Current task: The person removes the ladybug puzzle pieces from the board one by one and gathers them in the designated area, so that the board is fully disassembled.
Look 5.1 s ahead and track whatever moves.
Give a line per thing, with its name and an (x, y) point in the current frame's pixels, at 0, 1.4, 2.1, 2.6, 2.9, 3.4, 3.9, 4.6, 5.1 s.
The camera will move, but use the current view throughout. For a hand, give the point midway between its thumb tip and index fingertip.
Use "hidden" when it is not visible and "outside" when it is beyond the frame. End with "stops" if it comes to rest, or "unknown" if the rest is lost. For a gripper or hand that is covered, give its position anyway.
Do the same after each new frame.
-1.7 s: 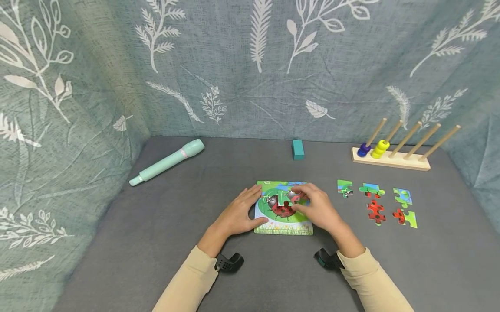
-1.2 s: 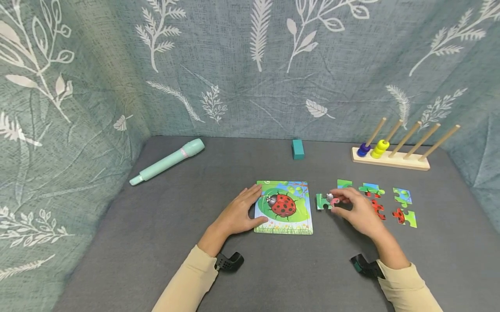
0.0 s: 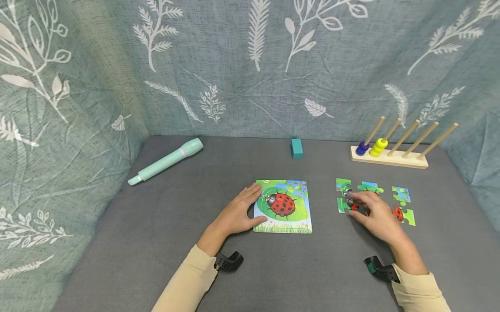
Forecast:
lime green and white corner puzzle piece: (302, 224) (302, 224) (301, 222) (324, 213) (357, 218) (403, 232) (410, 239) stops
left hand: (254, 202) (280, 224) stops
right hand: (335, 202) (291, 220) (292, 218) (315, 212) (345, 217) (390, 227) (397, 236) (400, 229) (367, 219)

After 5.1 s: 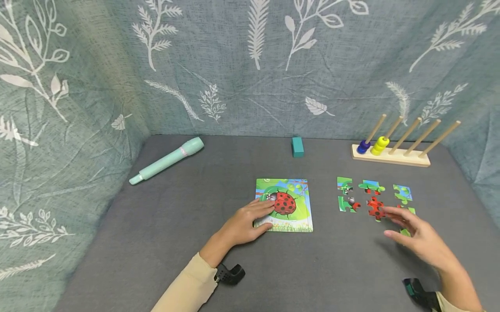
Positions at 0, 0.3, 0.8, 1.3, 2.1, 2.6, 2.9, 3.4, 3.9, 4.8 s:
green and white two-tab edge puzzle piece: (284, 224) (284, 224) (284, 224) (284, 224) (284, 222) (305, 214) (330, 216) (373, 227) (382, 234) (380, 234)
right hand: (368, 218) (326, 213) (279, 213) (277, 219) (276, 217) (296, 211) (321, 214) (361, 225) (370, 231) (370, 227)

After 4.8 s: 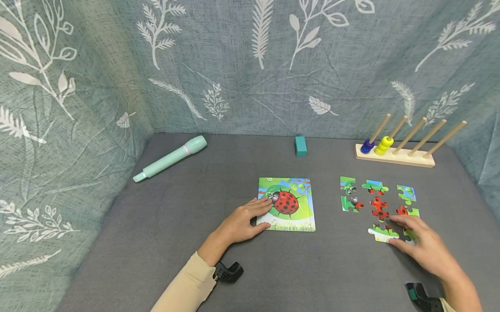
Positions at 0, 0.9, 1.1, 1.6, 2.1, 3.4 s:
right hand: (373, 226) (316, 211) (295, 210) (264, 213) (263, 216) unknown

